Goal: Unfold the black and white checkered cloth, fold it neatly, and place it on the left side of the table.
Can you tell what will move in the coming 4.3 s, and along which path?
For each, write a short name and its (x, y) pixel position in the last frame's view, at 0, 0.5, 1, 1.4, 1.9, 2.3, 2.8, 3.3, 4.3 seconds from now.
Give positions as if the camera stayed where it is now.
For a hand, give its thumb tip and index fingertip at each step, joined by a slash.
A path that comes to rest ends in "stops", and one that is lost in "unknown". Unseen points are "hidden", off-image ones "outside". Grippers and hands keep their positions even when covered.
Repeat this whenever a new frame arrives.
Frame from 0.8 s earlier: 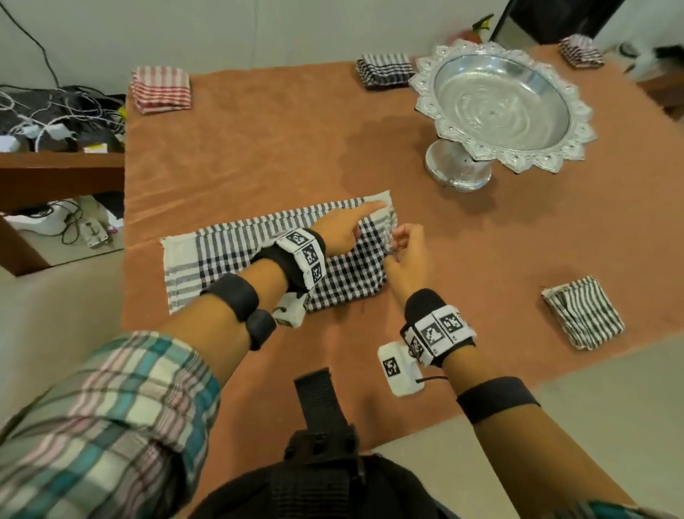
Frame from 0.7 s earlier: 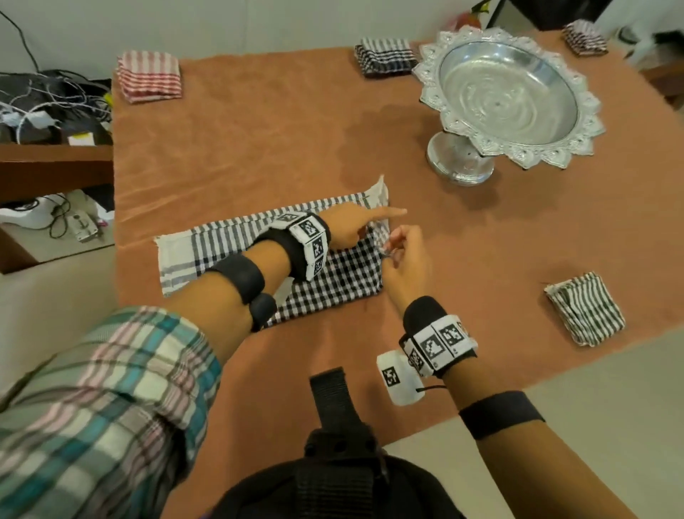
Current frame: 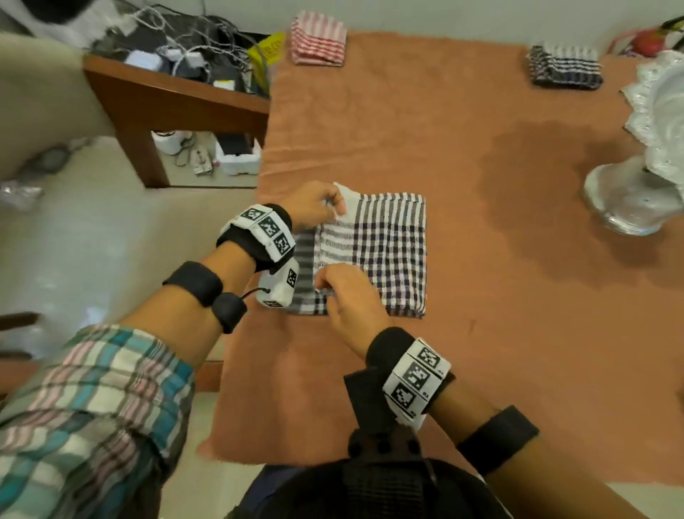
black and white checkered cloth: (366, 253) (348, 258) (351, 250) (352, 255) (353, 256) (353, 257) (356, 308) (354, 284) (358, 281)
left hand: (330, 217)/(341, 215) (291, 222)/(305, 217) (303, 212)/(316, 181) (324, 257)/(322, 220) (302, 307)/(296, 314) (319, 288)/(320, 286) (302, 340)/(305, 342) (296, 261)/(300, 259) (360, 310)/(356, 271)
right hand: (336, 298)/(318, 288) (305, 317)/(291, 315) (317, 270)/(315, 255) (389, 245)/(401, 211) (395, 321)/(383, 287) (383, 321)/(381, 279) (413, 323)/(409, 323) (409, 253)/(420, 269) (401, 284)/(423, 246)

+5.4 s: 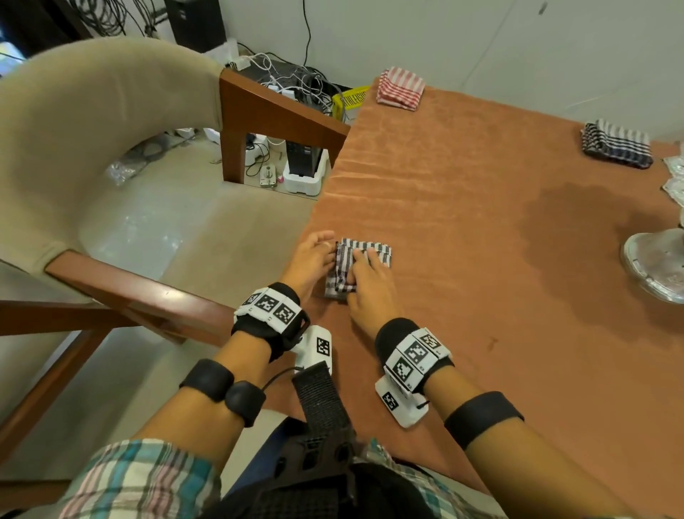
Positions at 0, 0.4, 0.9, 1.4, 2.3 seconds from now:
black and white checkered cloth: (358, 268) (358, 268) (360, 269) (321, 332) (316, 361)
left hand: (329, 244)/(338, 234) (322, 252)/(336, 240) (339, 275)/(339, 275) (302, 334)/(301, 315) (302, 371)/(309, 329)
right hand: (359, 289)/(353, 254) (330, 298)/(337, 260) (374, 272)/(382, 259) (327, 345)/(343, 314) (324, 378)/(332, 337)

